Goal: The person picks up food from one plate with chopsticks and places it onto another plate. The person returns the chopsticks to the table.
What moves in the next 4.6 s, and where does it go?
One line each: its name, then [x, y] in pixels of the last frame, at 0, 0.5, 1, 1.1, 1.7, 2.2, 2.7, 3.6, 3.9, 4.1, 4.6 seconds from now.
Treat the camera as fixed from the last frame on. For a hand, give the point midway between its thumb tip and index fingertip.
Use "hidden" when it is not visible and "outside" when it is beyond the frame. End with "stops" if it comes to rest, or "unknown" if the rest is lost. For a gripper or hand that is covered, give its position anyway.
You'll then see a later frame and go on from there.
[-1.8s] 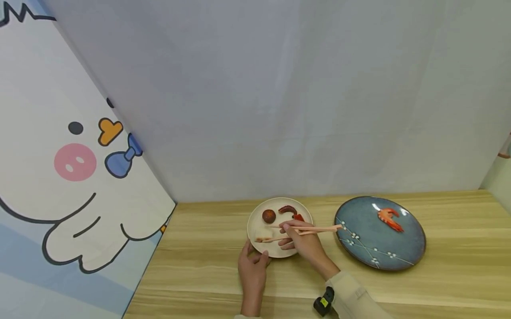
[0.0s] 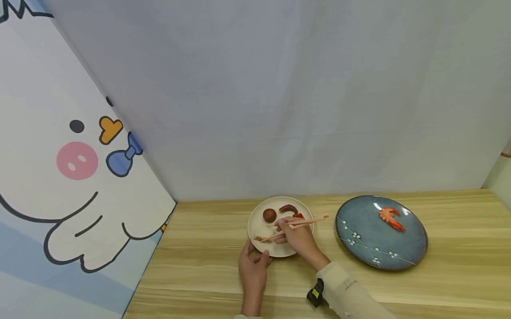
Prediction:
pair of pink chopsticks: [294, 226] [294, 227] [296, 228] [296, 228] [300, 228] [304, 228] [309, 228] [322, 227] [327, 227] [329, 227] [335, 227]
white dumpling: [266, 234] [266, 234] [265, 235] [265, 235] [265, 235] [267, 235] [271, 233] [280, 230] [284, 228] [285, 228] [289, 227]
right hand: [272, 219] [273, 220] [274, 220] [274, 220] [277, 220] [280, 219] [285, 217] [296, 216] [301, 215] [303, 215] [307, 215]

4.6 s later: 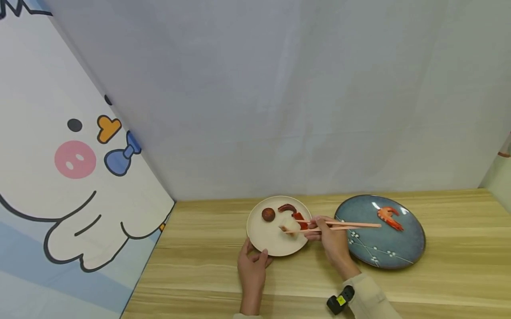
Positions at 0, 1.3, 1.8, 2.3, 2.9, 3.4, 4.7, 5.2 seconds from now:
pair of pink chopsticks: [334, 226] [348, 226] [356, 225] [363, 225] [371, 225] [380, 225] [400, 225] [409, 227]
white dumpling: [289, 226] [301, 223] [306, 222] [313, 220] [320, 217] [328, 216] [346, 213] [354, 213]
right hand: [307, 214] [319, 213] [325, 211] [331, 210] [340, 209] [348, 208] [366, 206] [375, 206]

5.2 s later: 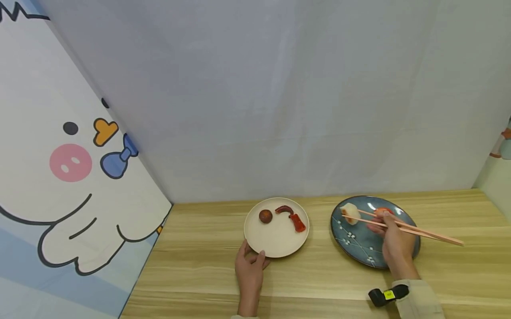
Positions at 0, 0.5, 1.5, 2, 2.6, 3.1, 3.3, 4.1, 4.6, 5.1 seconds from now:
pair of pink chopsticks: [403, 227] [411, 229] [420, 231] [420, 231] [419, 230] [419, 230] [421, 231] [417, 224] [404, 222] [385, 225]
white dumpling: [350, 214] [356, 213] [364, 215] stops
right hand: [370, 206] [376, 207] [384, 209] [384, 209] [383, 211] [383, 210] [384, 210] [378, 203] [366, 205] [346, 208]

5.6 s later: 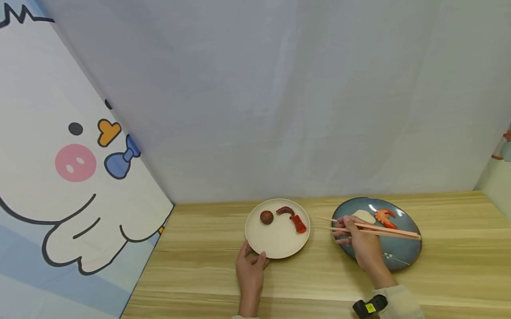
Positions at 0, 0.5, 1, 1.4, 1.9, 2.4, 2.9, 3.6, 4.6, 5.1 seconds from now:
pair of pink chopsticks: [368, 229] [356, 230] [348, 232] [344, 232] [342, 230] [339, 230] [338, 230] [338, 230] [340, 231] [342, 233]
right hand: [332, 214] [322, 217] [317, 219] stops

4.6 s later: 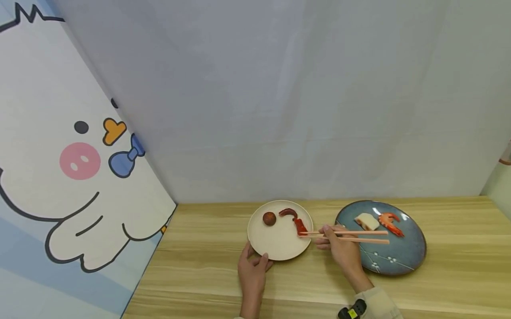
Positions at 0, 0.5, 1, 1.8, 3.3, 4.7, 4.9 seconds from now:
pair of pink chopsticks: [344, 235] [346, 236] [346, 235] [350, 235] [358, 233] [378, 232] [383, 233]
red piece of meat: [300, 228] [300, 229] [299, 227] [297, 226] [304, 223] [319, 216] [323, 215]
right hand: [315, 223] [317, 223] [317, 222] [318, 221] [325, 217] [342, 214] [346, 214]

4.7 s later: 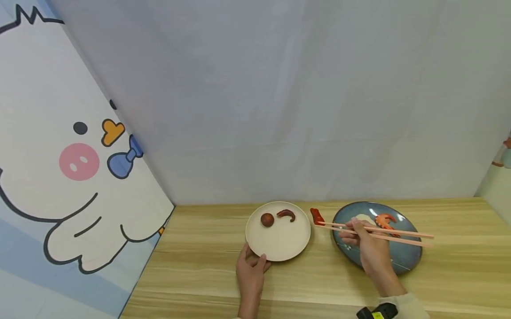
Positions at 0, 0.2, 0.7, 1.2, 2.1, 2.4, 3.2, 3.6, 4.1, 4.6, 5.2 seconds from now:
pair of pink chopsticks: [374, 232] [379, 233] [388, 233] [397, 235] [407, 240] [410, 242] [412, 243] [411, 243] [409, 243] [408, 244] [415, 241]
red piece of meat: [317, 217] [321, 216] [328, 216] [335, 216] [344, 219] [347, 222] [349, 227] stops
right hand: [339, 215] [343, 215] [351, 215] [359, 216] [368, 218] [370, 220] [372, 222] [373, 223] [372, 224] [371, 224] [375, 221]

